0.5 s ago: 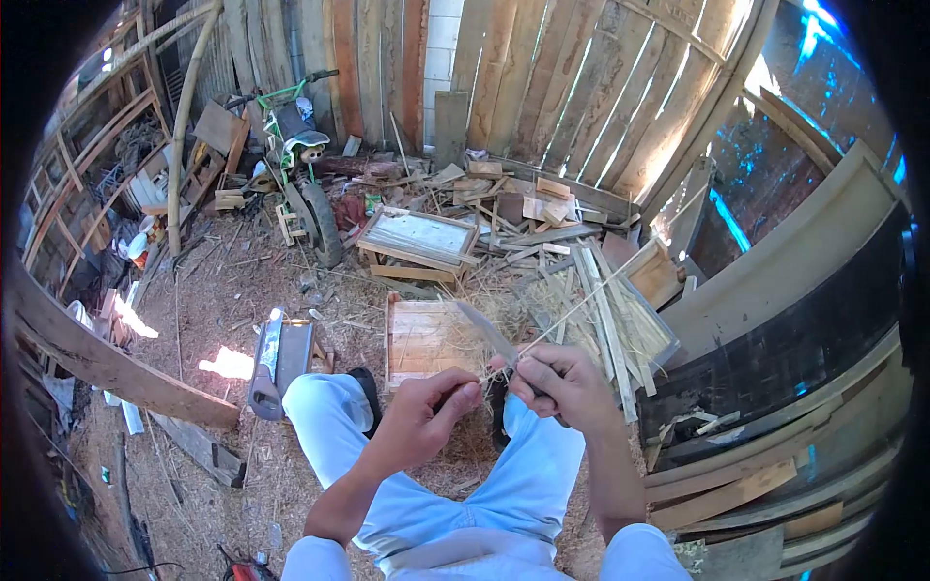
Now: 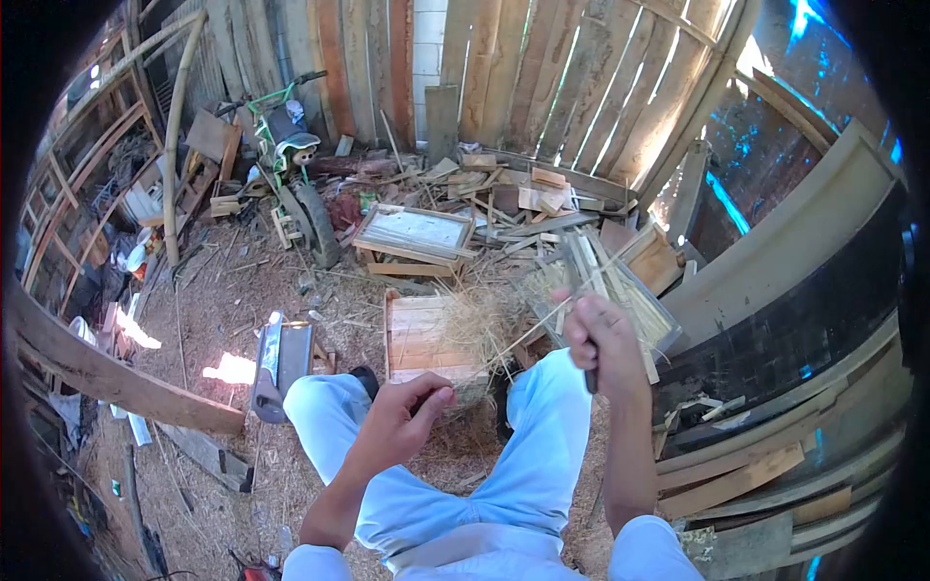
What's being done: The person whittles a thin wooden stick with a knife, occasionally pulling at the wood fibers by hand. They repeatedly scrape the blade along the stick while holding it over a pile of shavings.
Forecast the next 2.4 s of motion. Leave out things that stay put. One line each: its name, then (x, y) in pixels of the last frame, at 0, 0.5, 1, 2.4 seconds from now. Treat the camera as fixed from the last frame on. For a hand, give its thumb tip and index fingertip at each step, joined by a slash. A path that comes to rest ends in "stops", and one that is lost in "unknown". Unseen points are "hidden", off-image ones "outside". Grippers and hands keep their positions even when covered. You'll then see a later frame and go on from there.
knife with dark handle: (580, 320) (506, 352) (527, 338) (491, 356)
thin wooden stick: (545, 321) (567, 305) (551, 312) (573, 333)
left hand: (450, 389)/(451, 396) (472, 381)/(471, 375) (449, 378)/(450, 371) (452, 384)/(457, 377)
right hand: (583, 296)/(558, 294) (513, 353)/(488, 357) (531, 336)/(506, 333) (502, 362)/(471, 360)

